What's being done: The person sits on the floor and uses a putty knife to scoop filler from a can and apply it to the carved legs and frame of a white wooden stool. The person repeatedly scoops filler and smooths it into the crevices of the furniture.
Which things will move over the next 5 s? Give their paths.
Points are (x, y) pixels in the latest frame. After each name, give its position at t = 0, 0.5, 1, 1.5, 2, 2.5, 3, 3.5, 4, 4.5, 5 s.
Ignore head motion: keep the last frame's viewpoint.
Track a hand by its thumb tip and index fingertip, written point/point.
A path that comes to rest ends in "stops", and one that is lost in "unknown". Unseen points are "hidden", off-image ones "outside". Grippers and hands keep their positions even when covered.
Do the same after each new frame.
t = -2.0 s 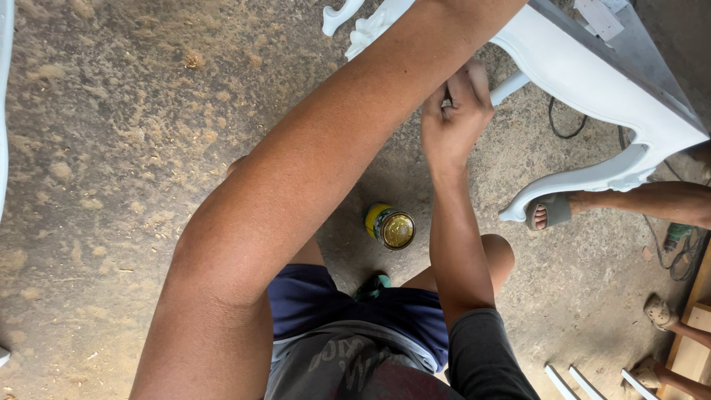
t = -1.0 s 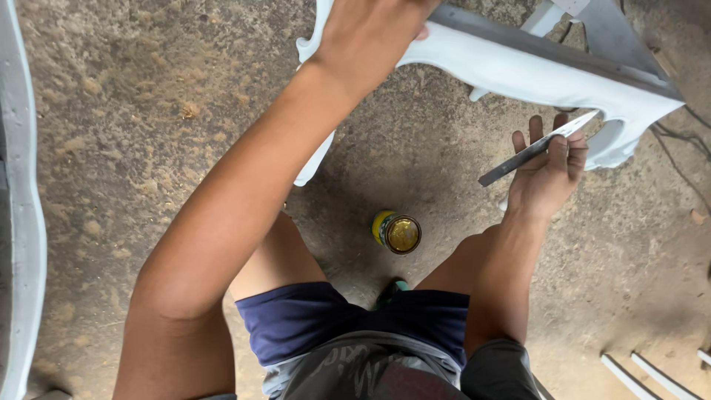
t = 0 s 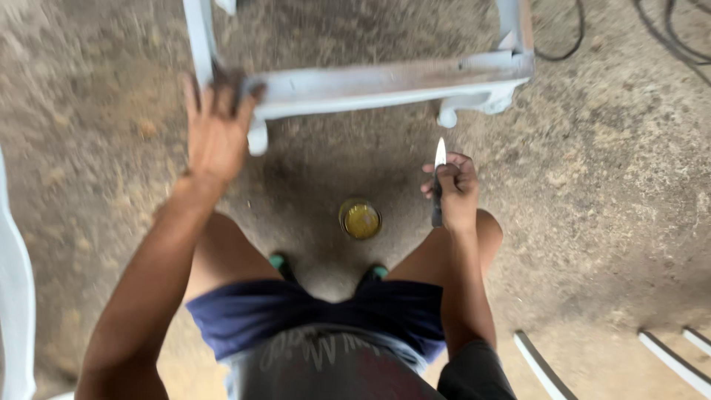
white carved wooden stool frame: (383, 87) (363, 82) stops
black-handled putty knife: (439, 178) (425, 191) (384, 191) (363, 187) (348, 199) (328, 182) (352, 185) (378, 187) (393, 191) (334, 183) (357, 187)
round gold can lid: (361, 220) (367, 213) (326, 187) (324, 173) (292, 164) (294, 175) (296, 172) (313, 176) (336, 179) (297, 165) (290, 165)
left hand: (243, 119)/(263, 89) (367, 228)/(383, 197) (334, 212)/(332, 173) (328, 193)/(318, 150) (309, 180)/(303, 146) (307, 193)/(309, 162) (308, 193)/(309, 159) (322, 197)/(316, 153) (341, 196)/(339, 158) (310, 174)/(295, 139) (303, 174)/(291, 140)
right hand: (444, 167)/(445, 157) (421, 193)/(416, 175) (388, 208)/(387, 184) (375, 202)/(367, 188) (364, 209)/(360, 199) (333, 187)/(331, 179) (315, 170)/(311, 163) (393, 191)/(392, 184) (411, 199)/(410, 190) (338, 186)/(335, 176) (306, 172)/(301, 165)

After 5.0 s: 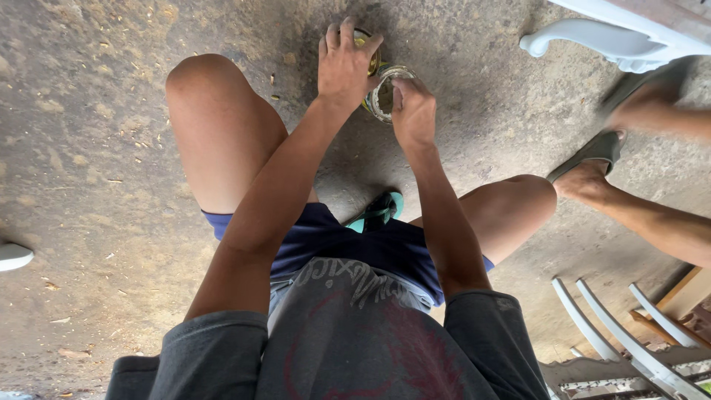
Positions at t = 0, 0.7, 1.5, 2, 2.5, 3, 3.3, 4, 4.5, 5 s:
white carved wooden stool frame: (628, 24) (628, 24) (628, 24) outside outside outside outside outside outside outside
black-handled putty knife: (449, 120) (478, 138) (560, 124) (533, 88) outside outside outside outside outside outside
round gold can lid: (362, 52) (390, 59) (394, 90) stops
left hand: (379, 74)/(385, 20) (405, 98)/(409, 31) outside outside outside outside outside outside stops
right hand: (396, 79)/(393, 67) (502, 151)/(502, 142) (535, 154)/(540, 141) (525, 105)/(528, 86) outside outside outside outside outside outside

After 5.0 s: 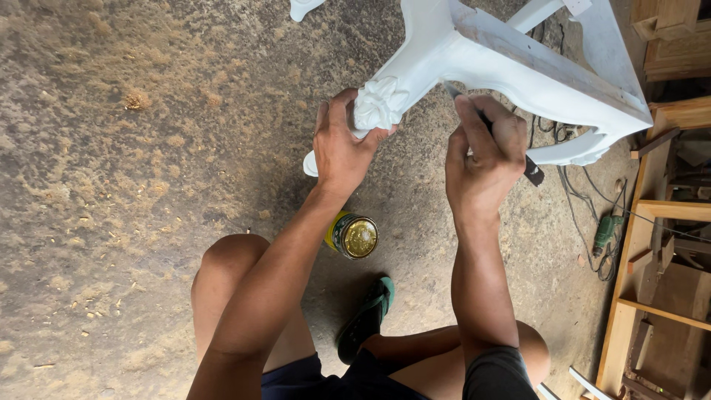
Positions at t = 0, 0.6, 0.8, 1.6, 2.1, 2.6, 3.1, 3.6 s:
white carved wooden stool frame: (533, 73) (529, 68) (521, 60) (518, 56) (518, 54) (519, 62) (525, 69) (527, 74)
black-handled putty knife: (484, 122) (504, 109) (520, 107) (520, 100) (517, 99) (505, 108) (497, 117) (499, 124)
right hand: (468, 123)/(459, 101) (485, 110)/(466, 100) (491, 114)/(475, 103) (489, 111)/(467, 96) (490, 111)/(466, 97) (483, 117)/(462, 100) stops

